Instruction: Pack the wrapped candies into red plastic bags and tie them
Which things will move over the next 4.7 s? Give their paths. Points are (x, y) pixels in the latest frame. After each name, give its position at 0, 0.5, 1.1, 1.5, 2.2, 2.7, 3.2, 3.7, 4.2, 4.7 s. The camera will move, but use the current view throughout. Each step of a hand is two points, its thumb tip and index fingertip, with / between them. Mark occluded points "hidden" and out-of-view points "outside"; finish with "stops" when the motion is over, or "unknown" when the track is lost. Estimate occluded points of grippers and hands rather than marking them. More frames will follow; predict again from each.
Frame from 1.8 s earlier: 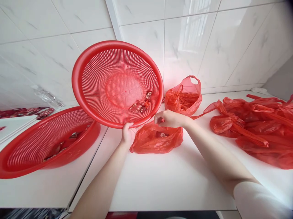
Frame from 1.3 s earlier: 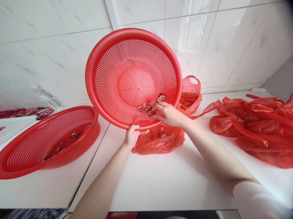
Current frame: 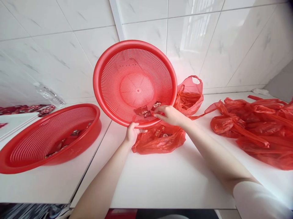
red plastic colander basket: (136, 85) (135, 83) (134, 81) (135, 80) (148, 77) (143, 78) (141, 76) (137, 72) (150, 83) (122, 83)
dark red wrapped candy: (157, 105) (157, 105) (157, 105) (157, 105) (157, 105) (157, 105) (157, 105) (157, 105) (160, 114) (158, 133)
red patterned candy packet: (141, 110) (141, 110) (141, 110) (141, 110) (146, 112) (153, 113) (155, 114) (177, 139) stops
red and white wrapped candy: (146, 114) (147, 118) (149, 126) (154, 134) stops
left hand: (139, 123)/(139, 124) (137, 122)/(142, 121) (136, 122)/(140, 123) (137, 122)/(139, 123) (145, 127)/(149, 125) (143, 125)/(148, 122) (141, 125)/(144, 126) (140, 125)/(142, 126) (144, 126)/(147, 128) (135, 122)/(139, 122)
right hand: (155, 116)/(153, 115) (156, 127)/(144, 123) (153, 127)/(150, 127) (155, 130)/(152, 130) (148, 123)/(147, 109) (150, 112)/(150, 115) (155, 105)/(158, 117) (159, 122)/(165, 126) (161, 113)/(159, 116) (164, 113)/(154, 107)

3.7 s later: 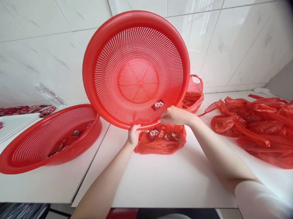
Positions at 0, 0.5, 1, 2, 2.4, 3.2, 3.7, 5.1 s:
red plastic colander basket: (136, 72) (150, 83) (122, 83) (156, 38) (149, 40) (58, 123) (52, 150) (59, 137)
red plastic colander basket: (51, 139) (51, 139) (51, 139) (51, 137) (99, 110) hidden hidden (132, 102)
dark red wrapped candy: (158, 105) (160, 114) (158, 132) stops
left hand: (140, 125)/(143, 126) (144, 125)/(148, 127) (135, 121)/(140, 121) (101, 126)/(94, 125) (107, 119)/(98, 116) unknown
right hand: (160, 122)/(165, 125) (161, 113)/(159, 115) (164, 112)/(154, 107) (183, 88)/(186, 77) (181, 89)/(186, 78) (138, 126)/(139, 116) (92, 149)/(94, 136) (189, 127)/(194, 135)

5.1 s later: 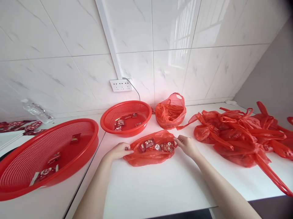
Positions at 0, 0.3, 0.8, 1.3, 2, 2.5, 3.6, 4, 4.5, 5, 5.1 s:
red plastic bag: (151, 149) (152, 147) (149, 133) (150, 134) (154, 128) (154, 132) (163, 134) (163, 138) (222, 124) (215, 124) (215, 124)
left hand: (135, 152)/(127, 153) (128, 140)/(126, 143) (153, 125)/(151, 115) (148, 114)/(155, 119) (150, 135)/(148, 139) (148, 123)/(149, 135) (142, 125)/(130, 132) (143, 125)/(134, 134) (142, 125)/(140, 130) stops
right hand: (175, 138)/(180, 146) (178, 131)/(180, 136) (156, 113)/(152, 114) (162, 114)/(162, 113) (158, 118)/(154, 118) (155, 117)/(150, 116) (176, 112)/(178, 118) (161, 137)/(166, 136) (223, 119)/(221, 116) (173, 117)/(168, 114) (171, 118)/(168, 116)

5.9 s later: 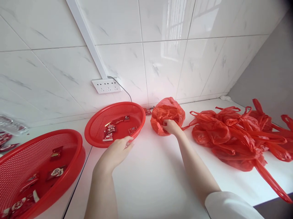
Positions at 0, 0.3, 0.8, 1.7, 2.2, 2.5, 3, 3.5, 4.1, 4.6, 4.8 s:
red plastic bag: (166, 123) (170, 114) (200, 100) (153, 145) (174, 143) (176, 152) (156, 155) (154, 160) (149, 166) (149, 162) (151, 164)
red bag stuffed with plastic bags: (168, 115) (170, 112) (174, 121) stops
left hand: (134, 142)/(135, 145) (134, 142)/(135, 145) (135, 141)/(136, 140) (134, 139)/(129, 145) (162, 148)/(164, 139) (157, 143)/(162, 143) (152, 156)/(151, 153) (142, 165)/(138, 162) (143, 170)/(153, 156) (144, 170)/(148, 150) (145, 166)/(147, 153)
right hand: (164, 127)/(165, 127) (173, 118)/(175, 119) (197, 105)/(201, 100) (186, 121)/(184, 120) (178, 130)/(178, 128) (177, 134)/(176, 131) (177, 140)/(172, 143) unknown

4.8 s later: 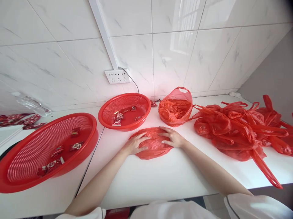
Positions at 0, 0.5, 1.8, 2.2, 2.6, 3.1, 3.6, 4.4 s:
red plastic colander basket: (125, 111) (125, 111) (128, 107) (132, 104) (130, 104) (136, 105) (143, 106) (130, 104)
red candy packet with white ends: hidden hidden (128, 121) (128, 121) (128, 121) (128, 121) (134, 127) (159, 137)
left hand: (147, 148)/(150, 138) (140, 138)/(142, 139) (134, 133)/(137, 131) (137, 135)/(139, 130) (137, 134)/(140, 129) (143, 136)/(145, 131) (146, 139)/(147, 133) (138, 134)/(139, 131)
right hand: (162, 143)/(158, 135) (166, 132)/(165, 132) (155, 139)/(150, 136) (140, 134)/(141, 123) (148, 128)/(146, 127) (144, 132)/(141, 127) (138, 136)/(136, 128) (161, 129)/(157, 132)

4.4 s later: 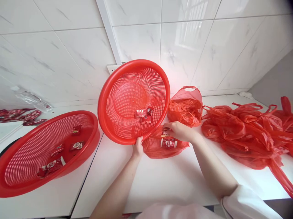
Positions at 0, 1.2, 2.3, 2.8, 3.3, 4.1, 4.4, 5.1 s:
red plastic colander basket: (49, 153) (49, 153) (49, 153) (49, 153) (49, 153) (49, 153) (68, 143) (110, 119)
red plastic colander basket: (134, 102) (138, 98) (141, 99) (144, 98) (143, 100) (149, 75) (171, 57) (66, 137)
red wrapped candy: (146, 120) (157, 124) hidden hidden hidden hidden hidden hidden
red and white wrapped candy: (141, 113) (141, 113) (152, 129) hidden hidden hidden hidden hidden
dark red wrapped candy: (150, 111) (150, 111) (150, 111) (160, 114) (165, 127) hidden hidden hidden
left hand: (142, 136)/(143, 132) (142, 137)/(143, 131) (143, 137)/(146, 132) (143, 138)/(145, 135) (142, 137)/(142, 133) (127, 132)/(114, 124) unknown
right hand: (168, 131)/(163, 134) (160, 126)/(152, 123) (155, 133)/(151, 132) (162, 123)/(160, 119) (161, 132)/(160, 126) (181, 113)/(182, 107) (194, 109)/(197, 102) (157, 139)/(158, 131)

